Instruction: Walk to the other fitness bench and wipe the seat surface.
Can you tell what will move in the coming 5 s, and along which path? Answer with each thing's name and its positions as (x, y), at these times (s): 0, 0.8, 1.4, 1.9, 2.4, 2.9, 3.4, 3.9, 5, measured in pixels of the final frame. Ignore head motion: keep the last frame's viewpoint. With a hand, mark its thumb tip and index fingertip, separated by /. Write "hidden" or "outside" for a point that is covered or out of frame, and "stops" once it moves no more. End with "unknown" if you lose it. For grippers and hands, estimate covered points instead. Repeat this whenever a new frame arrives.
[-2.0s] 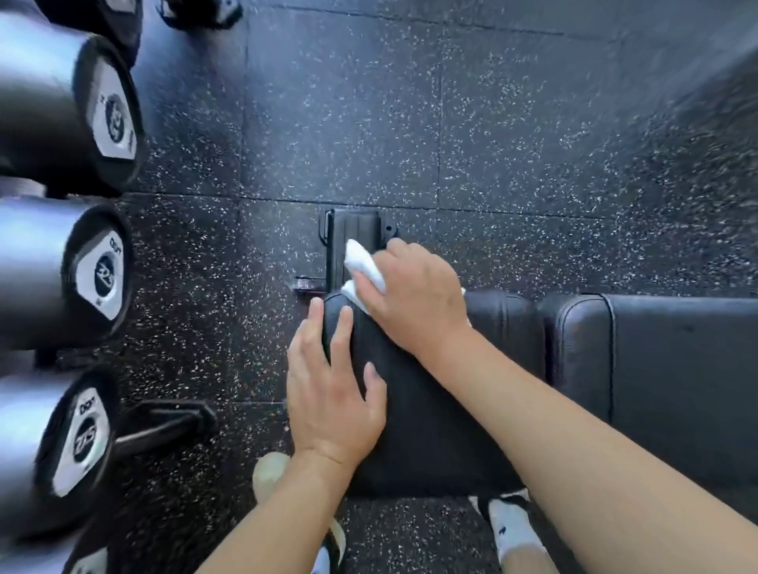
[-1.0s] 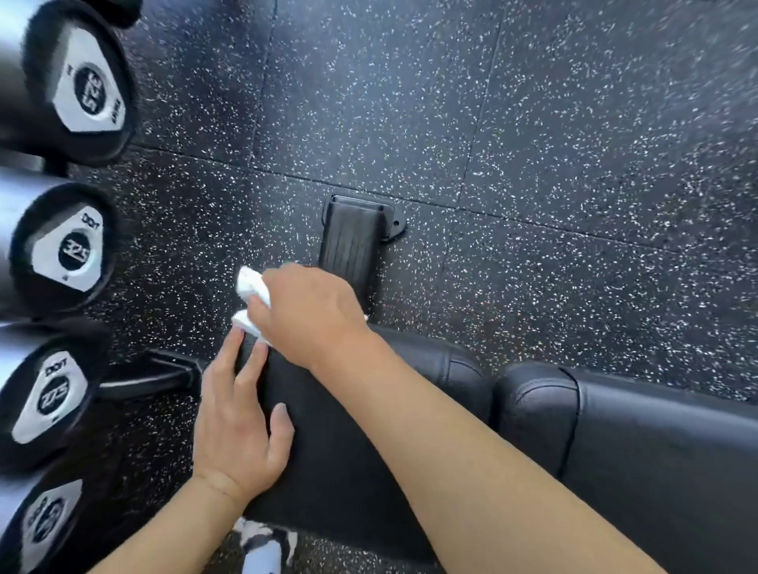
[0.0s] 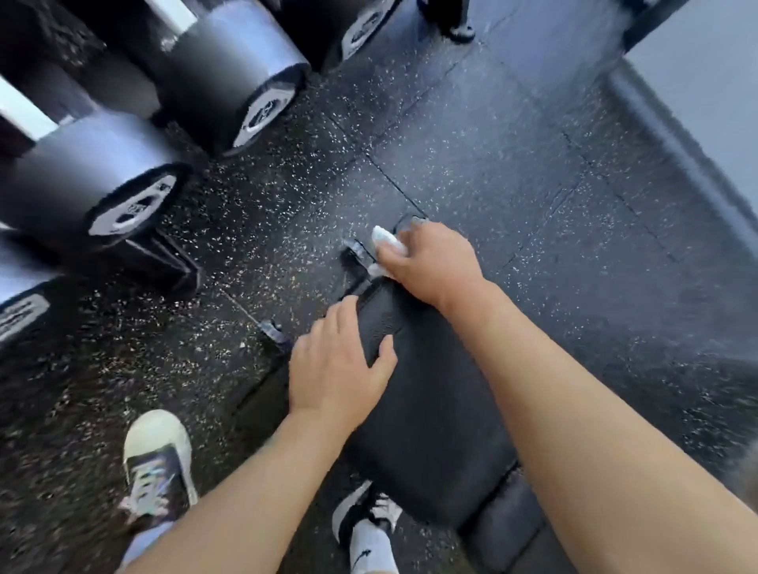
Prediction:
white cleaning cloth: (386, 245) (270, 355) (430, 276) (577, 355) (564, 379) (574, 376) (563, 402) (564, 463) (506, 532)
left hand: (382, 340)/(347, 303) (325, 395)/(303, 389) (390, 340)/(363, 289) (512, 366)/(506, 350) (506, 363)/(506, 346) (515, 362)/(509, 349) (479, 457)/(508, 417) (479, 459)/(511, 421) (510, 468)/(531, 430)
right hand: (381, 239)/(415, 264) (264, 366)/(292, 355) (424, 289)/(438, 299) (597, 358)/(569, 366) (567, 386)/(571, 399) (571, 392)/(576, 404) (554, 427)/(559, 423) (561, 476)/(570, 473) (495, 549)/(515, 550)

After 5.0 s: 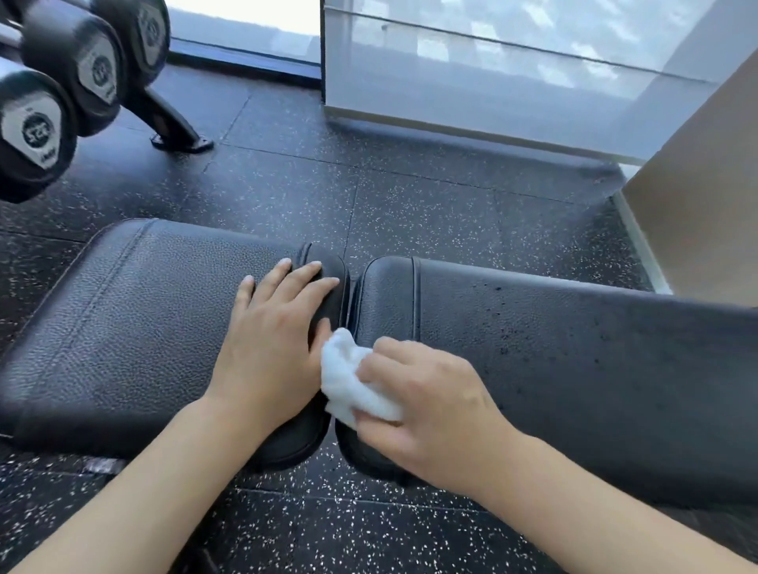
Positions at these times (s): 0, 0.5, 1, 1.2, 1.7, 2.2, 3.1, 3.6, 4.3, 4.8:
white cleaning cloth: (351, 379) (410, 323) (487, 270) (405, 311) (376, 411) (397, 367) (481, 278) (464, 306) (480, 270) (486, 271)
left hand: (326, 323)/(333, 283) (354, 334)/(364, 299) (403, 346)/(405, 306) (391, 340)/(392, 310) (367, 343)/(374, 305) (364, 344)/(372, 304) (384, 336)/(386, 306) (425, 322)/(431, 295) (476, 315)/(459, 280) (491, 317)/(469, 272)
right hand: (354, 408)/(378, 392) (411, 338)/(427, 337) (483, 273)/(500, 286) (395, 332)/(418, 331) (396, 446)/(398, 419) (401, 390)/(418, 375) (481, 288)/(485, 292) (468, 324)/(470, 321) (480, 285)/(479, 274) (488, 285)/(492, 286)

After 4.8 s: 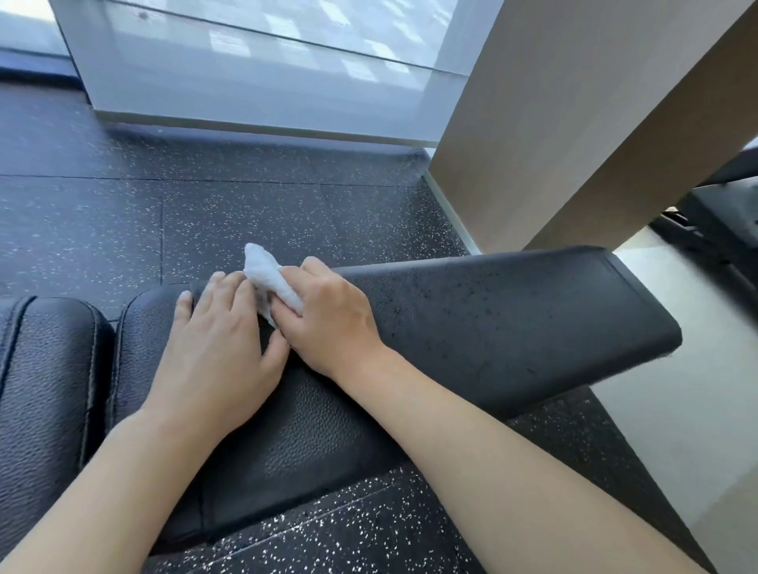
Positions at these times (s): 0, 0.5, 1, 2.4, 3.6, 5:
white cleaning cloth: (269, 278) (357, 288) (384, 294) (413, 305) (403, 266) (503, 309)
left hand: (283, 324)/(257, 282) (319, 338)/(306, 298) (309, 337)/(303, 297) (374, 357)/(362, 312) (385, 306)/(388, 283) (435, 337)/(419, 304)
right hand: (274, 292)/(282, 292) (357, 299)/(366, 288) (377, 302)/(391, 284) (406, 310)/(412, 293) (403, 273)/(409, 279) (510, 303)/(501, 304)

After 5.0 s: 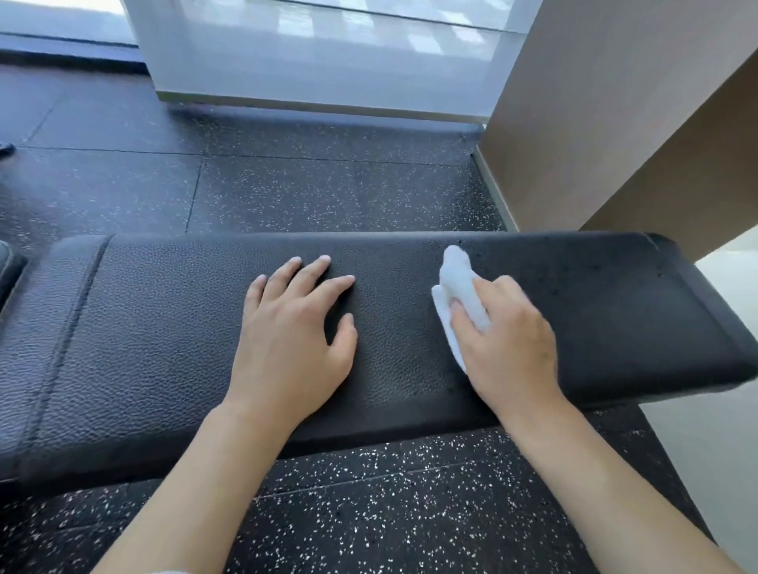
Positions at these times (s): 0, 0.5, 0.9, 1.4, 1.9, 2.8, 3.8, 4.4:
white cleaning cloth: (458, 296) (467, 308) (437, 313) (381, 330) (376, 322) (433, 243) (484, 331) (475, 309)
left hand: (351, 318)/(351, 280) (321, 315)/(334, 281) (315, 315)/(333, 282) (306, 303)/(331, 284) (323, 305)/(334, 286) (388, 284)/(390, 261) (403, 304)/(400, 290) (457, 332)/(459, 303)
right hand: (461, 288)/(462, 290) (461, 304)/(473, 306) (434, 312)/(446, 301) (376, 336)/(386, 318) (375, 335)/(387, 317) (433, 252)/(441, 263) (488, 343)/(490, 342) (473, 323)/(478, 322)

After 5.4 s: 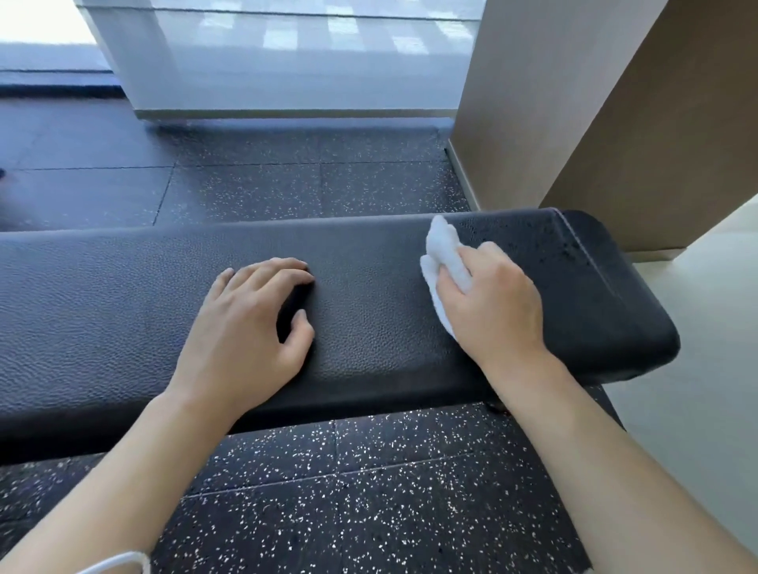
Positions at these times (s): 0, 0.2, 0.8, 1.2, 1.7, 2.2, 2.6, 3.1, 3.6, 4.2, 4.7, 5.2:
white cleaning cloth: (443, 260) (335, 306) (348, 302) (322, 307) (333, 297) (452, 291) (583, 278) (549, 258) (543, 248) (551, 269) (512, 193) (448, 218)
left hand: (302, 316)/(310, 287) (302, 316)/(311, 287) (300, 314)/(308, 288) (303, 315)/(311, 286) (301, 314)/(309, 284) (403, 338)/(412, 305) (408, 328)/(409, 312) (406, 326)/(408, 305) (405, 326)/(405, 292) (432, 271)/(437, 242) (426, 272)/(429, 243) (423, 273)/(420, 251)
right hand: (446, 259)/(451, 264) (328, 317)/(342, 290) (340, 306)/(348, 282) (318, 320)/(328, 307) (336, 306)/(348, 295) (450, 286)/(452, 273) (579, 274)/(590, 281) (549, 252)/(559, 252) (543, 243)/(552, 242) (548, 262)/(553, 246) (513, 188)/(519, 210) (451, 224)/(459, 224)

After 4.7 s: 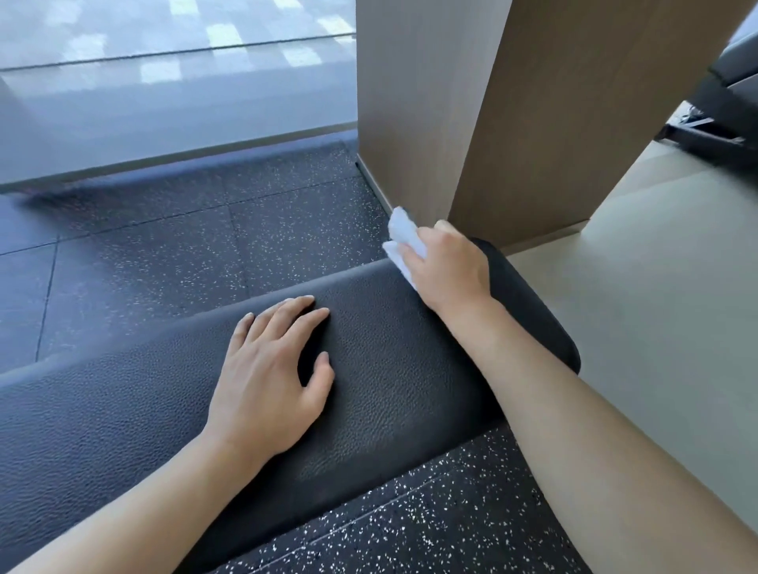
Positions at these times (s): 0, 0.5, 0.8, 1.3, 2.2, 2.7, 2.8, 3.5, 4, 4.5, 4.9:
white cleaning cloth: (403, 240) (341, 287) (458, 329) (409, 277) (443, 329) (464, 245) (465, 249) (455, 222) (502, 283) (387, 333) (499, 332)
left hand: (324, 356)/(327, 316) (323, 358)/(319, 328) (323, 356)/(320, 328) (322, 357)/(319, 329) (333, 372)/(397, 333) (334, 351)/(354, 313) (336, 351)/(354, 313) (337, 353)/(357, 316) (337, 351)/(355, 316) (330, 357)/(341, 320) (345, 370)/(364, 328)
right hand: (400, 239)/(415, 253) (342, 296)/(355, 287) (459, 342)/(465, 339) (403, 279)/(413, 271) (443, 342)/(446, 329) (469, 247)/(475, 264) (468, 249)/(472, 262) (450, 224)/(464, 239) (497, 282)/(507, 276) (393, 353)/(387, 314) (499, 342)/(513, 353)

